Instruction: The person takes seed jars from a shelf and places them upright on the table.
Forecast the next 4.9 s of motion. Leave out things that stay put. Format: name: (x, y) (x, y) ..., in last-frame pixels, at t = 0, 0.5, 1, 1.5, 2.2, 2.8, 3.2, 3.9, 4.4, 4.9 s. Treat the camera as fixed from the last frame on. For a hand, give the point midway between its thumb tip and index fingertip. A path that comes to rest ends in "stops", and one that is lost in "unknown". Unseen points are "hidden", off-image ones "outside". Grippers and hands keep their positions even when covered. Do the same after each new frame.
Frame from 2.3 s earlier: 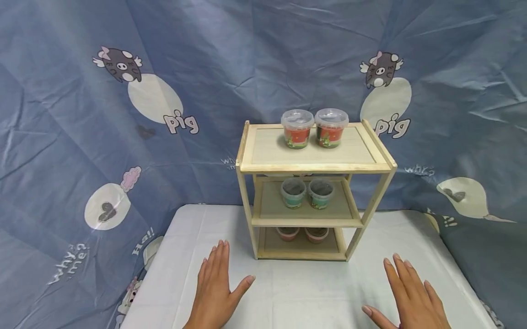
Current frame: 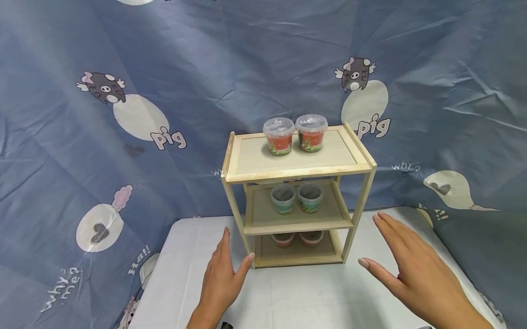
left hand: (234, 242) (234, 239) (228, 229) (228, 224) (225, 219) (227, 216) (227, 215) (236, 212) (240, 210) (240, 209)
right hand: (360, 239) (356, 228) (355, 222) (359, 202) (350, 162) (338, 139) (321, 126) (307, 125) stops

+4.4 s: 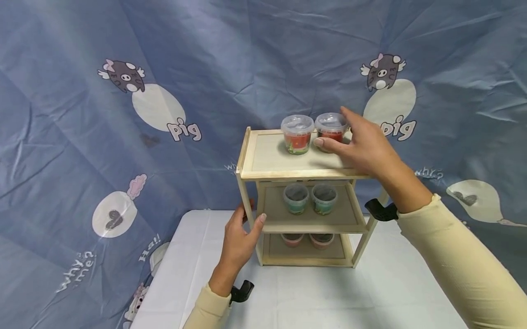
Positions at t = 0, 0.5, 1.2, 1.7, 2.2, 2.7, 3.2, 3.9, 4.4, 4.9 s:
clear lidded seed jar with red label: (330, 131) (330, 131) (330, 132) (331, 132) (338, 134) (357, 145) (372, 176) (383, 224) (392, 237) (396, 250)
right hand: (326, 123) (327, 121) (325, 121) (328, 121) (334, 123) (355, 137) (368, 171) (381, 222) (390, 236) (392, 248)

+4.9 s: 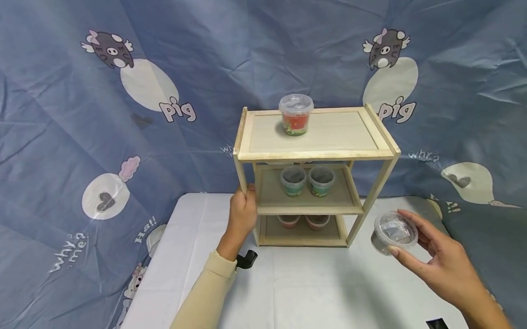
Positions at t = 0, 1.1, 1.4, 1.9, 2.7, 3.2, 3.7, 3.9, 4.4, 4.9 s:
clear lidded seed jar with red label: (393, 233) (381, 261) (377, 264) (375, 273) (372, 283) (375, 286) (380, 294) (381, 296) (385, 300) (385, 302)
right hand: (389, 231) (376, 257) (370, 261) (368, 269) (364, 278) (366, 282) (371, 289) (373, 291) (377, 295) (377, 296)

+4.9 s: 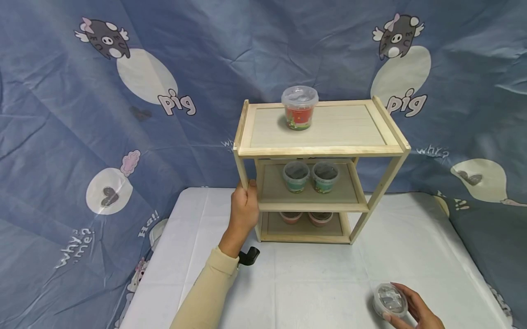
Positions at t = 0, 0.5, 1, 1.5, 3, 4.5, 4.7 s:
right hand: (381, 295) (384, 297) (386, 295) (388, 296) (399, 280) (407, 223) (405, 221)

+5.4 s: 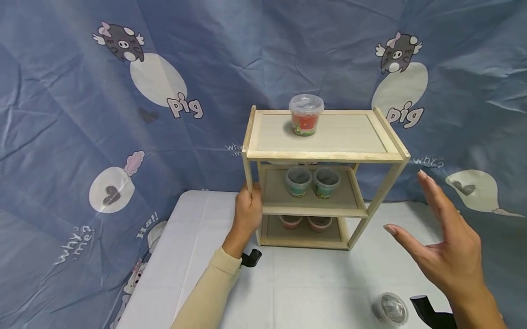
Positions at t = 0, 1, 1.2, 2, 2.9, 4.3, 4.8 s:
right hand: (402, 205) (393, 191) (390, 187) (376, 180) (367, 176) (365, 166) (359, 160)

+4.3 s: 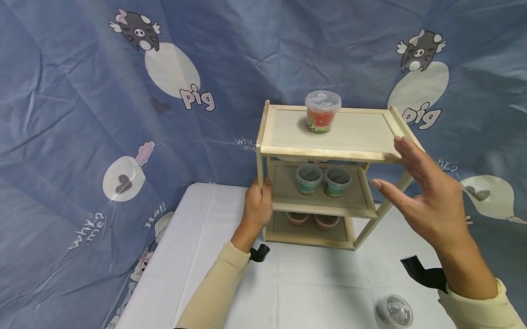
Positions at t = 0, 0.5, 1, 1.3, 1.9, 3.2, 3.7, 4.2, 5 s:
right hand: (383, 166) (377, 160) (372, 149) (367, 142) (356, 123) (339, 120) (333, 116) (325, 114) (318, 111)

